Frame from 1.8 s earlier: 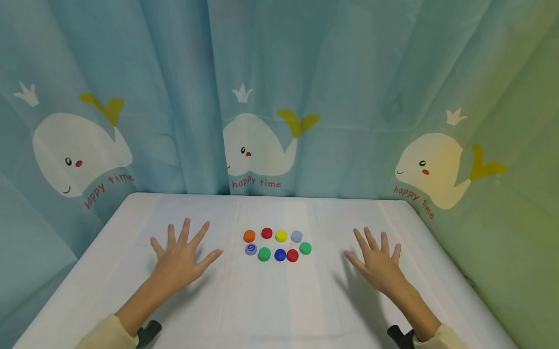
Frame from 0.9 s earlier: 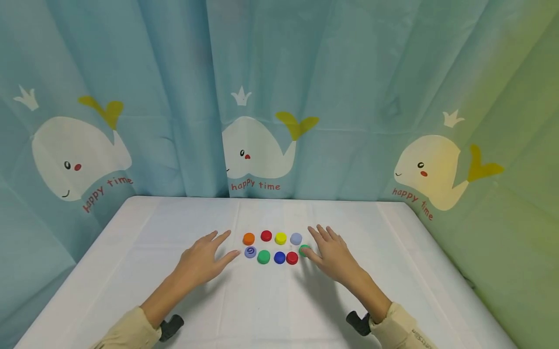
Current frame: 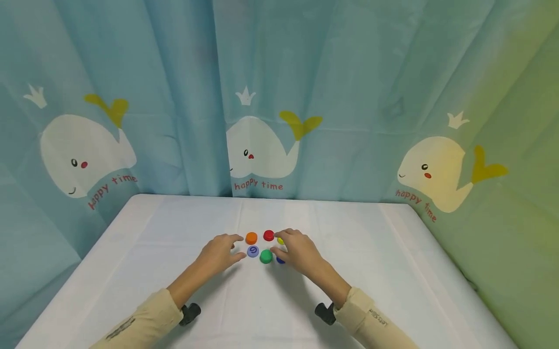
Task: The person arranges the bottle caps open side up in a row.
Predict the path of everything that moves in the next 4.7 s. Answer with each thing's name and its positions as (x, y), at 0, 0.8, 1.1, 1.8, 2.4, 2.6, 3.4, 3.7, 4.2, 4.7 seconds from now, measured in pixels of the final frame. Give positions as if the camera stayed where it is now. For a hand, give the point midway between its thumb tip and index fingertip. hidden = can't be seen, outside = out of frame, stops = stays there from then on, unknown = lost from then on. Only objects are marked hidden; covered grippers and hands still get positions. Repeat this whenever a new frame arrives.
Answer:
lavender bottle cap with logo: (253, 252) (251, 250) (251, 250) (252, 250) (252, 244) (252, 244) (253, 251) (250, 263) (246, 273) (245, 283)
left hand: (244, 249) (247, 252) (247, 252) (248, 253) (250, 247) (250, 244) (253, 254) (248, 266) (242, 282) (241, 288)
right hand: (272, 245) (255, 249) (254, 251) (253, 253) (253, 249) (252, 248) (255, 256) (252, 267) (248, 280) (245, 287)

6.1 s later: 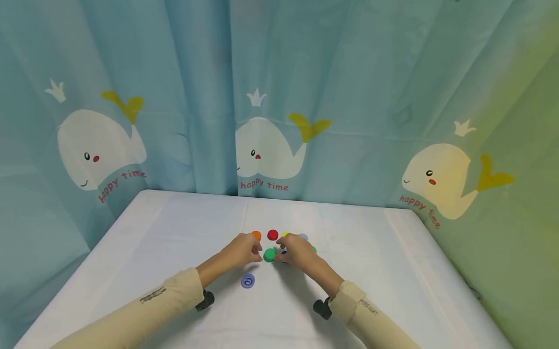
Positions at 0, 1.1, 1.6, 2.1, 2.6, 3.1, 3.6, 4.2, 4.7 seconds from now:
green bottle cap: (270, 255) (270, 253) (271, 247) (269, 245) (271, 249) (271, 257) (269, 268) (264, 280) (264, 280)
left hand: (261, 258) (268, 258) (268, 249) (267, 244) (270, 250) (269, 262) (264, 275) (259, 283) (259, 284)
right hand: (276, 254) (271, 257) (272, 251) (270, 249) (274, 252) (274, 263) (272, 276) (268, 286) (267, 286)

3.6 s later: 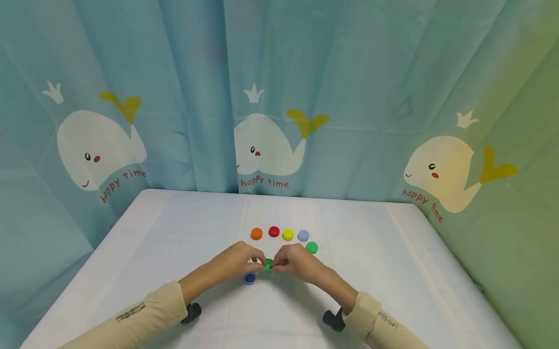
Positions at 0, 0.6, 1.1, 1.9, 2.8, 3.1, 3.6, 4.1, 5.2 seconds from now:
green bottle cap: (269, 265) (265, 276) stops
orange bottle cap: (256, 234) (256, 234) (256, 234) (256, 234) (256, 234) (256, 233) (257, 232) (260, 231) (269, 232)
left hand: (265, 271) (260, 280) (260, 281) (252, 236) (252, 233) (252, 235) (254, 234) (256, 231) (267, 235)
right hand: (272, 273) (269, 283) (268, 283) (268, 238) (258, 235) (257, 235) (257, 235) (260, 233) (268, 235)

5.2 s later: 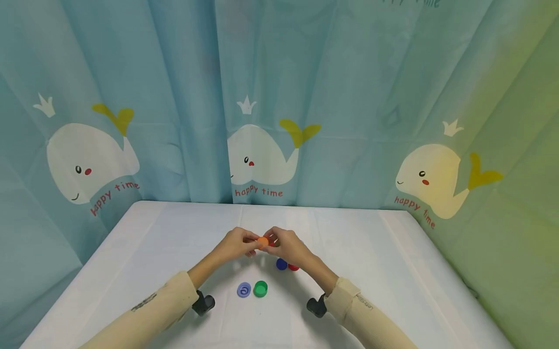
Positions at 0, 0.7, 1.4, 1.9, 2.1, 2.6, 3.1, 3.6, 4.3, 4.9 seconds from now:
orange bottle cap: (263, 241) (269, 247) (276, 258) (278, 268) (278, 277) (278, 285) (276, 288) stops
left hand: (261, 244) (269, 250) (275, 261) (276, 271) (271, 276) (271, 283) (271, 289) (271, 289) (266, 251) (263, 239)
right hand: (263, 244) (271, 251) (278, 262) (281, 274) (283, 282) (283, 288) (280, 294) (279, 294) (276, 253) (272, 237)

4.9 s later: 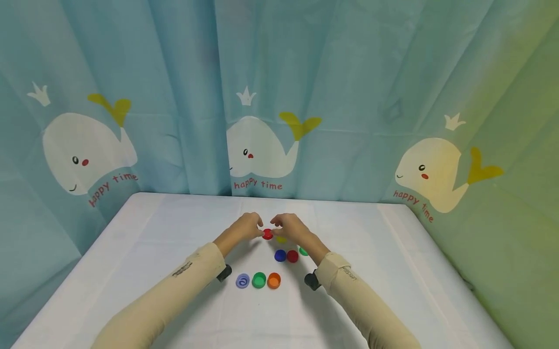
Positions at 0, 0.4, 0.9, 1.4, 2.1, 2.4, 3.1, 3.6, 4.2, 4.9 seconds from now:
red bottle cap: (267, 234) (267, 234) (266, 232) (268, 230) (274, 227) (278, 232) (280, 245) (287, 253) (292, 266) (290, 281)
left hand: (262, 232) (262, 229) (261, 233) (262, 231) (270, 228) (273, 233) (278, 244) (284, 254) (288, 270) (283, 288)
right hand: (271, 230) (267, 232) (266, 236) (267, 233) (272, 231) (276, 235) (280, 248) (288, 257) (296, 272) (295, 287)

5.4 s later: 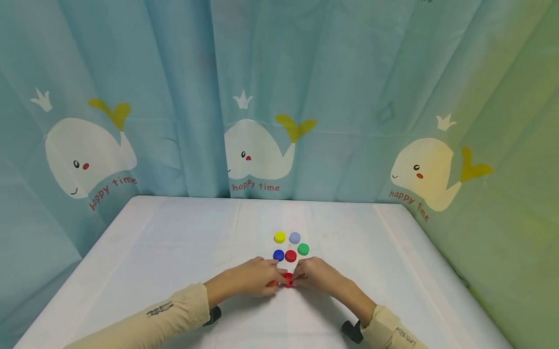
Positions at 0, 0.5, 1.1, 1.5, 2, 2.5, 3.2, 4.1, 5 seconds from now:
dark blue bottle cap: (279, 255) (279, 255) (279, 255) (277, 255) (277, 255) (279, 243) (284, 232) (300, 253) (304, 275)
left hand: (283, 289) (276, 265) (271, 258) (272, 257) (271, 257) (276, 248) (283, 235) (296, 257) (296, 278)
right hand: (292, 286) (294, 272) (278, 254) (279, 257) (278, 258) (277, 249) (284, 235) (298, 257) (309, 279)

